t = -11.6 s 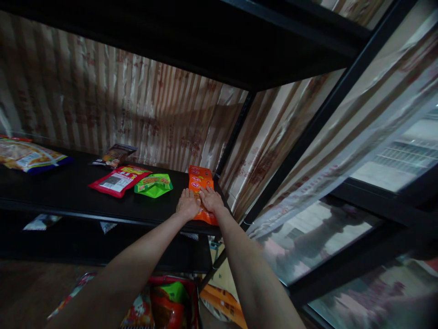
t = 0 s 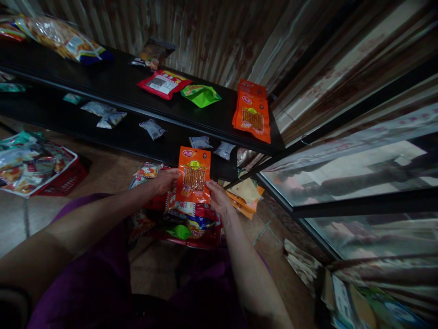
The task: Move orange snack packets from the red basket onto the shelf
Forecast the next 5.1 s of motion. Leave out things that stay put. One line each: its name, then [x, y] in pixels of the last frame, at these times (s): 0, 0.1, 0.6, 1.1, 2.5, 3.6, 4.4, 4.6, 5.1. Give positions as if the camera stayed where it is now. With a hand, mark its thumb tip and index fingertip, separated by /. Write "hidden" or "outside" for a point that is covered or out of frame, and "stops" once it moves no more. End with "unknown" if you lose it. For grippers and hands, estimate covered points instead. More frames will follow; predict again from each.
orange snack packet: [194, 175] [192, 173] [188, 166] [193, 163] [202, 174] [200, 175] [199, 187] [195, 192] [192, 192]
left hand: [183, 176]/[182, 175] [182, 174]/[182, 172] [179, 169]/[180, 165] [184, 179]/[188, 162] [185, 186]/[189, 177] [197, 198]/[195, 189] [183, 171]/[188, 166] [182, 167]/[187, 170] [184, 170]/[185, 168]
right hand: [205, 183]/[205, 180] [204, 186]/[204, 181] [202, 188]/[203, 182] [204, 187]/[208, 180] [217, 177]/[221, 175] [215, 174]/[219, 172] [210, 177]/[212, 173] [205, 179]/[206, 174] [204, 179]/[203, 175]

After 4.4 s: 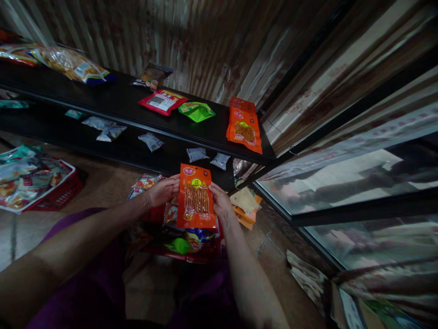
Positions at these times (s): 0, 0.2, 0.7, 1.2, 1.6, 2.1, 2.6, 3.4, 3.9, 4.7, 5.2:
orange snack packet: [196, 197] [193, 202] [190, 202] [184, 189] [185, 188] [188, 184] [182, 179] [182, 183] [182, 182] [186, 206] [190, 203]
left hand: [181, 182]/[185, 177] [180, 178]/[185, 181] [182, 181]/[183, 179] [171, 171]/[175, 168] [171, 170]/[175, 167] [174, 180]/[172, 178] [169, 163]/[179, 168] [167, 161]/[184, 165] [170, 167]/[183, 169] [182, 181]/[193, 187] [183, 183]/[191, 184]
right hand: [207, 187]/[209, 183] [203, 189]/[204, 184] [202, 189]/[201, 185] [205, 193]/[202, 189] [203, 196]/[202, 190] [204, 193]/[203, 187] [194, 200]/[189, 193] [186, 206]/[177, 197] [174, 214]/[171, 201] [204, 187]/[204, 185] [207, 186]/[210, 184]

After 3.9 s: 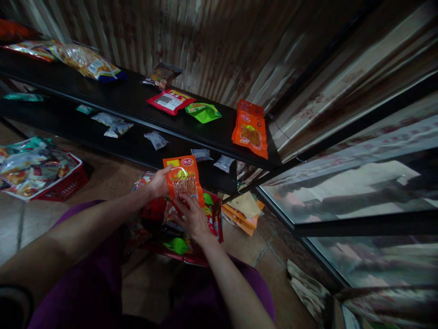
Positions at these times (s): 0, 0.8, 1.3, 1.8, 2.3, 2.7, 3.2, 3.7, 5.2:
orange snack packet: [184, 183] [186, 206] [191, 204] [192, 204] [195, 203] [191, 199] [191, 197] [193, 196] [193, 186]
left hand: [173, 166]/[186, 170] [184, 182]/[195, 188] [185, 183]/[193, 185] [188, 188]/[191, 185] [187, 195]/[192, 192] [184, 190]/[186, 187] [184, 188]/[187, 185] [184, 192]/[185, 189] [185, 188]/[189, 181]
right hand: [174, 214]/[172, 201] [206, 189]/[206, 187] [209, 188]/[212, 187] [209, 188]/[211, 187] [211, 188]/[214, 188] [208, 189]/[209, 188] [206, 191]/[209, 188] stops

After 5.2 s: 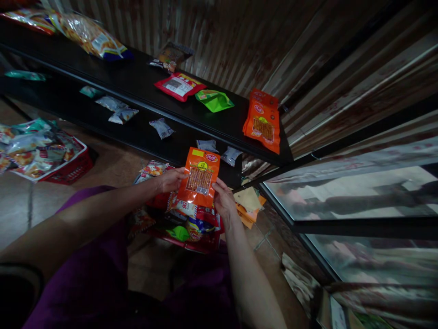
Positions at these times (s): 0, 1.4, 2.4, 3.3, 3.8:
left hand: [191, 178]/[196, 172] [193, 178]/[199, 167] [195, 180]/[200, 170] [195, 187]/[203, 177] [188, 181]/[190, 175]
right hand: [211, 184]/[214, 178] [216, 183]/[223, 171] [206, 182]/[207, 169] [196, 188]/[196, 180] [205, 185]/[205, 184]

